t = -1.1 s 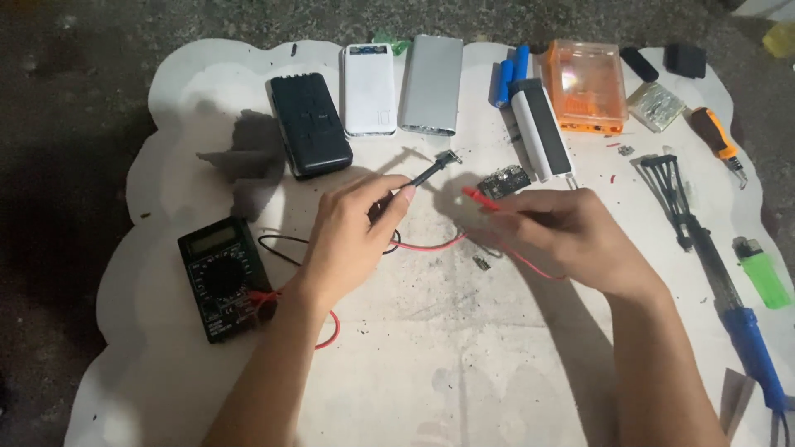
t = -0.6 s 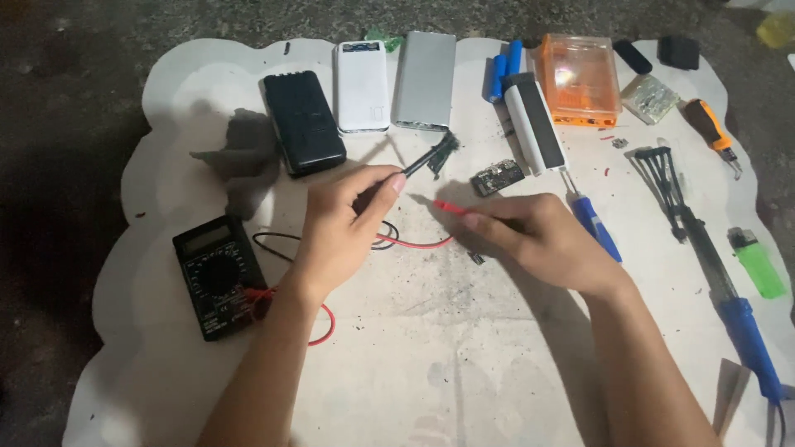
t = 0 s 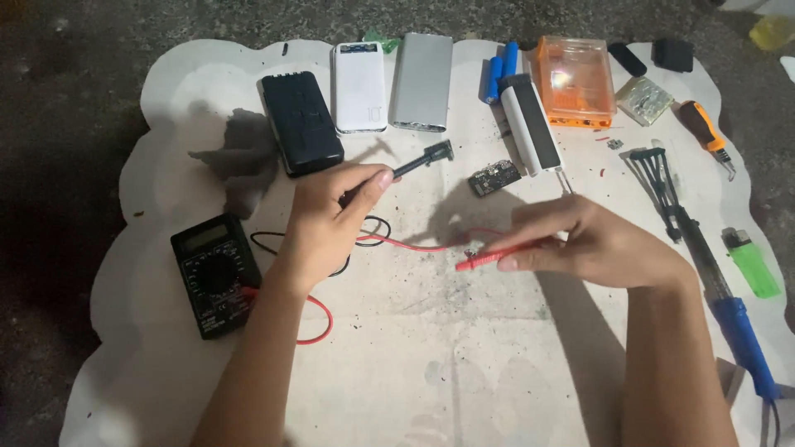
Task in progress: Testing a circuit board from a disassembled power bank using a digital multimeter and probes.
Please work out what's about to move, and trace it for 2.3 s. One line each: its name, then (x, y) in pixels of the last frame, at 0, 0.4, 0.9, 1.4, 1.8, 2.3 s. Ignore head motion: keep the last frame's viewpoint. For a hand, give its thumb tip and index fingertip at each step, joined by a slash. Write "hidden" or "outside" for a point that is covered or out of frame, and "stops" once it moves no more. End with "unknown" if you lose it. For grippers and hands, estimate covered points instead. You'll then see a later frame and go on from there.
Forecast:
black multimeter probe: (393, 175) (407, 192) (405, 194) (404, 191) (402, 192) (391, 205)
red multimeter probe: (499, 256) (505, 176) (513, 157) (486, 272) (491, 230) (485, 213)
small green circuit board: (439, 151) (461, 159) (463, 188) (458, 169) (450, 177) (441, 215)
left hand: (383, 173)/(375, 202) (397, 188)/(410, 191) (397, 189)/(410, 192) (393, 196)/(401, 189) (393, 194)/(400, 189) (386, 206)/(396, 206)
right hand: (511, 266)/(481, 254) (500, 183)/(502, 184) (525, 166)/(508, 167) (506, 276)/(473, 272) (504, 239)/(481, 233) (479, 220)/(469, 212)

